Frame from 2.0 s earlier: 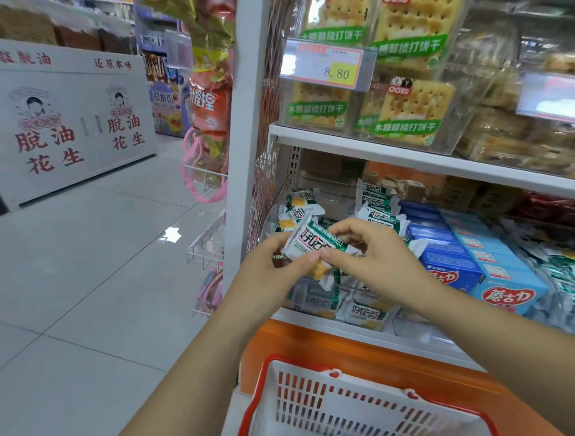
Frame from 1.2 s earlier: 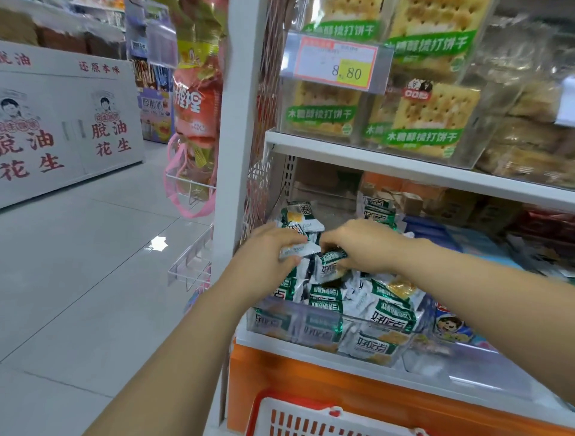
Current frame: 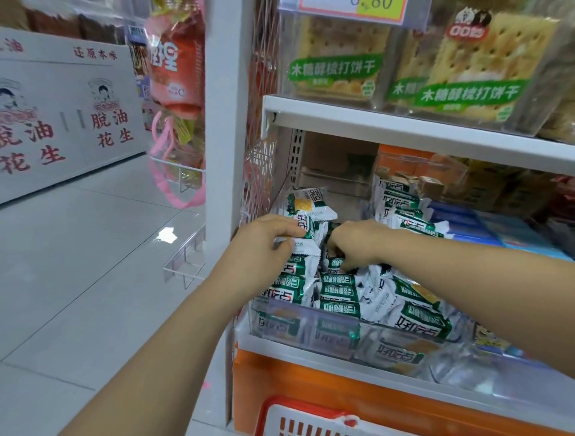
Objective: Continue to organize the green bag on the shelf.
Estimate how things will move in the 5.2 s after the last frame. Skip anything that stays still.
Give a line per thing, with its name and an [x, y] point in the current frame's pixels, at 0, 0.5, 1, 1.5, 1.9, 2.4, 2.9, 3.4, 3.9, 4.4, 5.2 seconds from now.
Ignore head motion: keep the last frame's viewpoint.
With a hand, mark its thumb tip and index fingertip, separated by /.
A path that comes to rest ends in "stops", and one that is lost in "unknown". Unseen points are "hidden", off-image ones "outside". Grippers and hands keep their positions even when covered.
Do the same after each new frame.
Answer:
green and white biscuit packet: hidden [340, 242] [369, 232] [357, 222] [353, 225] [353, 236] [349, 229] [358, 242] [368, 240] [356, 240] [346, 241]
left hand: [291, 236]/[305, 228] [294, 237]/[306, 226] [348, 241]/[350, 215] [335, 225]/[331, 217] [333, 210]/[337, 221] [333, 217]/[339, 235] [317, 212]/[330, 221] [338, 224]/[323, 216] [343, 247]/[344, 229] [330, 222]/[324, 230] [286, 228]/[297, 207]
right hand: [339, 267]/[341, 253] [349, 238]/[324, 225] [354, 245]/[343, 198] [388, 220]/[394, 215] [380, 222]/[380, 219] [381, 232]/[374, 229] [383, 224]/[383, 229] [378, 241]/[393, 249] [389, 253]/[400, 247] [352, 274]/[342, 225] [359, 230]/[329, 221]

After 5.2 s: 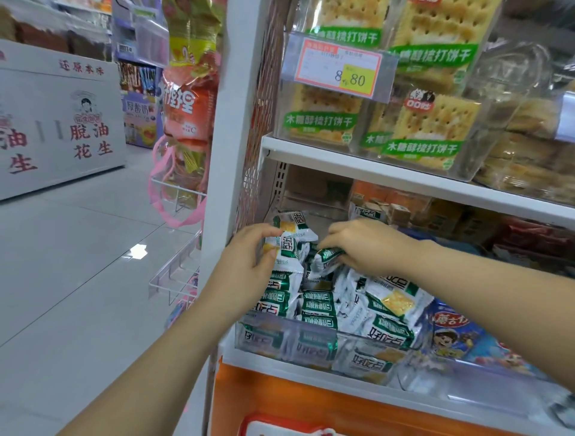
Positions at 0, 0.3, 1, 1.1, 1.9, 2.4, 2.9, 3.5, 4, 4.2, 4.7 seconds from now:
green and white biscuit packet: [326, 261] [317, 277] [321, 283] [321, 283] hidden hidden hidden hidden hidden hidden hidden
green and white biscuit packet: hidden hidden hidden hidden [325, 255] [333, 255] [332, 247] [324, 234] [320, 253] stops
left hand: [274, 247]/[284, 229] [276, 254]/[275, 226] [277, 254]/[275, 225] [276, 254]/[274, 225] [294, 257]/[295, 229] [306, 247]/[312, 257] [300, 238]/[302, 249] [291, 230]/[298, 240] [308, 237]/[306, 232] [305, 250]/[296, 211] [305, 260]/[303, 241]
right hand: [337, 250]/[311, 242] [322, 285]/[325, 268] [319, 274]/[320, 264] [319, 275]/[324, 267] [334, 250]/[327, 238] [347, 249]/[336, 227] [353, 240]/[364, 253] [359, 221]/[355, 237] [346, 260]/[348, 253] [348, 267]/[350, 253] [356, 249]/[352, 257]

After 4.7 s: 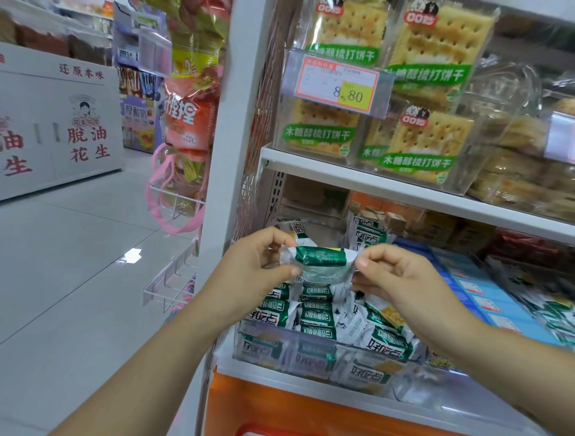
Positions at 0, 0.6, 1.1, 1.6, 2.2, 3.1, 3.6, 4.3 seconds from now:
green and white biscuit packet: [321, 263] [321, 265] [324, 247] [320, 269] [317, 274] hidden hidden hidden
green and white biscuit packet: hidden hidden hidden hidden hidden hidden [327, 238] [332, 260]
left hand: [302, 270]/[300, 251] [304, 252]/[299, 232] [284, 234]/[285, 221] [278, 254]/[277, 229] [278, 260]/[276, 230] [276, 260]/[275, 228] [288, 267]/[295, 243] [336, 274]/[338, 235]
right hand: [352, 260]/[348, 268] [324, 292]/[324, 266] [340, 248]/[334, 236] [324, 265]/[311, 256] [320, 269]/[320, 270] [322, 259]/[321, 252] [337, 233]/[326, 230] [345, 259]/[332, 246]

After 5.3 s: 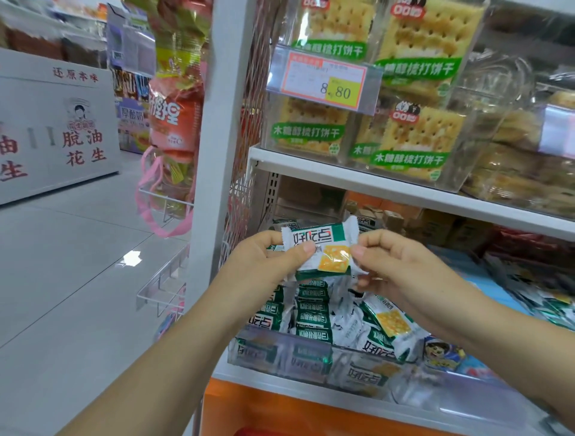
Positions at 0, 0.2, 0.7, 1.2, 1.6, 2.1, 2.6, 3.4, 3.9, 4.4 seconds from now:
green and white biscuit packet: [323, 249] [322, 255] [331, 255] [328, 254] [331, 246] [328, 259] [328, 255] [329, 246] [316, 257] [312, 269]
left hand: [317, 242]/[311, 243] [318, 252]/[306, 260] [304, 261]/[307, 254] [296, 258]/[302, 250] [304, 239]/[309, 247] [301, 266]/[302, 236] [320, 258]/[311, 229] [283, 237]/[283, 218] [274, 254]/[279, 235] [273, 254]/[278, 237]
right hand: [349, 251]/[347, 254] [343, 255]/[345, 259] [354, 254]/[366, 258] [352, 257]/[353, 252] [360, 231]/[349, 245] [353, 269]/[357, 256] [353, 261]/[353, 248] [339, 249]/[323, 235] [321, 254]/[309, 243] [312, 273]/[312, 262]

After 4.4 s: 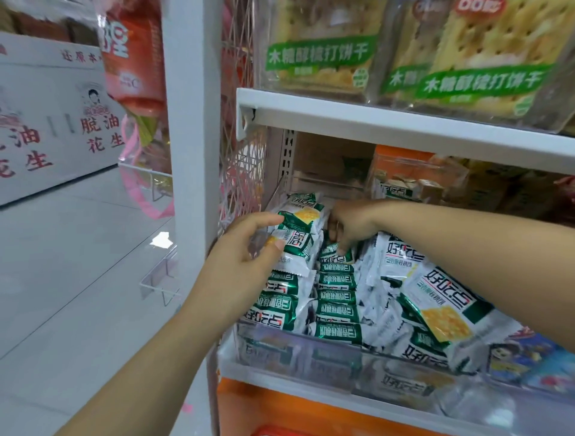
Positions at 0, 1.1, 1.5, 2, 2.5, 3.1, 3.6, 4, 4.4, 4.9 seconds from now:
green and white biscuit packet: hidden hidden [345, 192] [371, 235] outside outside outside outside outside outside
left hand: [282, 236]/[288, 214] [280, 238]/[287, 217] [282, 238]/[288, 218] [365, 262]/[361, 199] outside outside outside outside outside outside
right hand: [335, 255]/[334, 242] [348, 225]/[344, 225] [364, 174]/[348, 175] [416, 218]/[395, 208] outside outside outside outside outside outside

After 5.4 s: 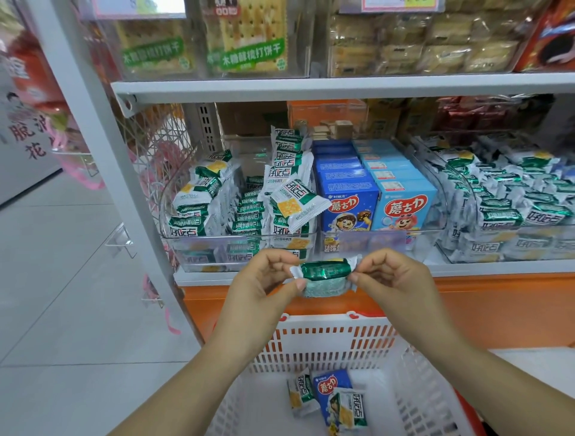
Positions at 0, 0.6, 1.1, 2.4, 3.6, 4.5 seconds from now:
green and white biscuit packet: [325, 276] [319, 283] [314, 269] [249, 167] hidden hidden
left hand: [304, 282]/[301, 264] [303, 276]/[305, 268] [297, 255]/[303, 258] [207, 162]/[213, 146] [212, 170]/[212, 158] [210, 173]/[211, 162]
right hand: [347, 278]/[352, 275] [338, 290]/[329, 267] [317, 272]/[321, 259] [252, 161]/[241, 152] [251, 178]/[248, 168] [251, 125]/[246, 126]

